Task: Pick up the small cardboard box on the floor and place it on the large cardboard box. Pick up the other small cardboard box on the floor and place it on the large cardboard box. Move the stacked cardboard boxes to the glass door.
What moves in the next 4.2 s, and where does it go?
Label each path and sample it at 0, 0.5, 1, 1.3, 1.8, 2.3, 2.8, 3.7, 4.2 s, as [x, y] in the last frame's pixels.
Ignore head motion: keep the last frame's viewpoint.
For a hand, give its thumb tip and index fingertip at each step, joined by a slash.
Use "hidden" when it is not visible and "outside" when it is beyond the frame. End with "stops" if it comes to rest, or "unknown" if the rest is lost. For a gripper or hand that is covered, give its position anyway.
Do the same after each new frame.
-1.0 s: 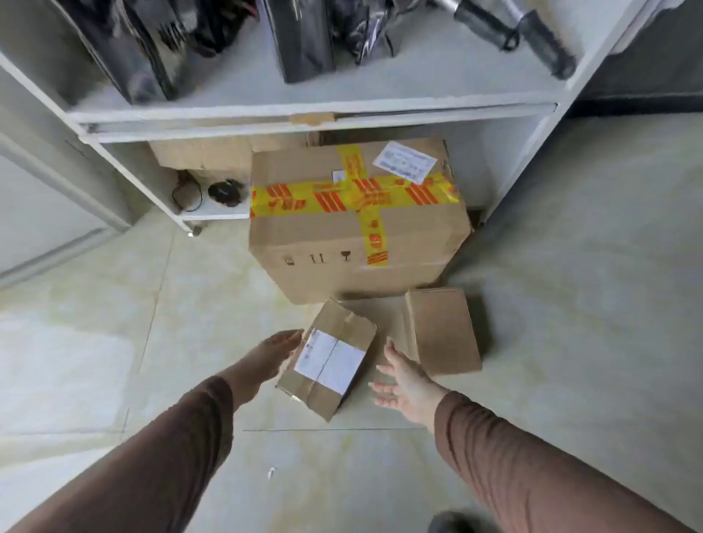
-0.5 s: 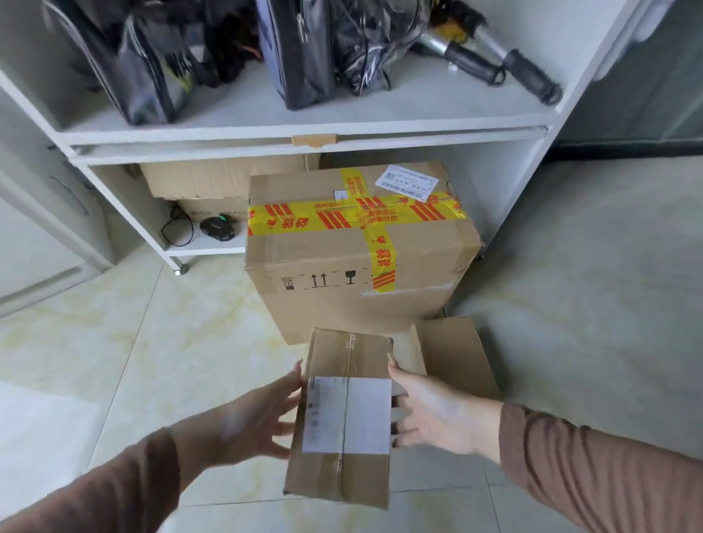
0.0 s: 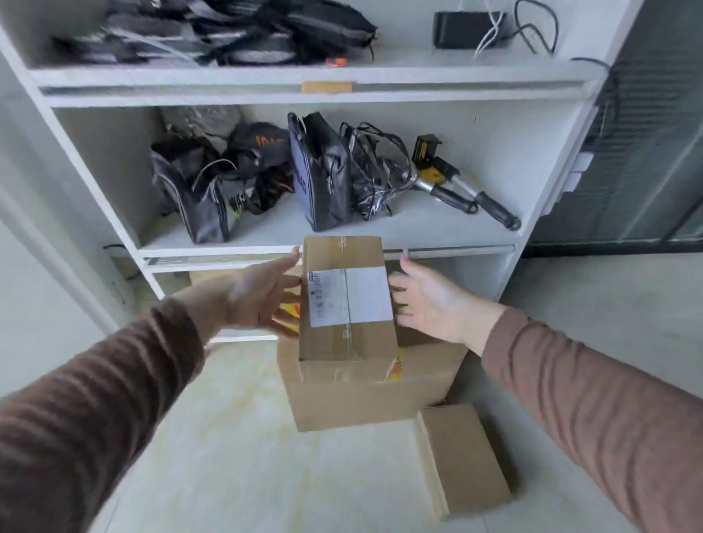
small cardboard box with white label: [346, 306] [347, 299] [347, 299] [347, 299] [347, 299] [347, 299] [347, 299] [518, 259] outside
small plain cardboard box with blue tape: [461, 459] [461, 459] [461, 459] [467, 460] [485, 302] [425, 289] [414, 291] [600, 294] outside
large cardboard box with yellow tape: [371, 379] [371, 379] [371, 379] [371, 379] [371, 379] [371, 379] [371, 379] [549, 364] outside
left hand: [298, 249]/[324, 292] [296, 237]/[297, 263] [430, 415]/[425, 430] [438, 416]/[441, 433] [439, 249]/[455, 276] [374, 207]/[385, 245] [262, 283]/[274, 308] [399, 229]/[417, 288] [681, 153]/[684, 219]
right hand: [392, 241]/[378, 277] [391, 243]/[380, 263] [493, 398]/[483, 409] [486, 428]/[475, 442] [530, 278]/[507, 277] [454, 242]/[442, 269] [469, 257]/[461, 287] outside/[642, 310] outside

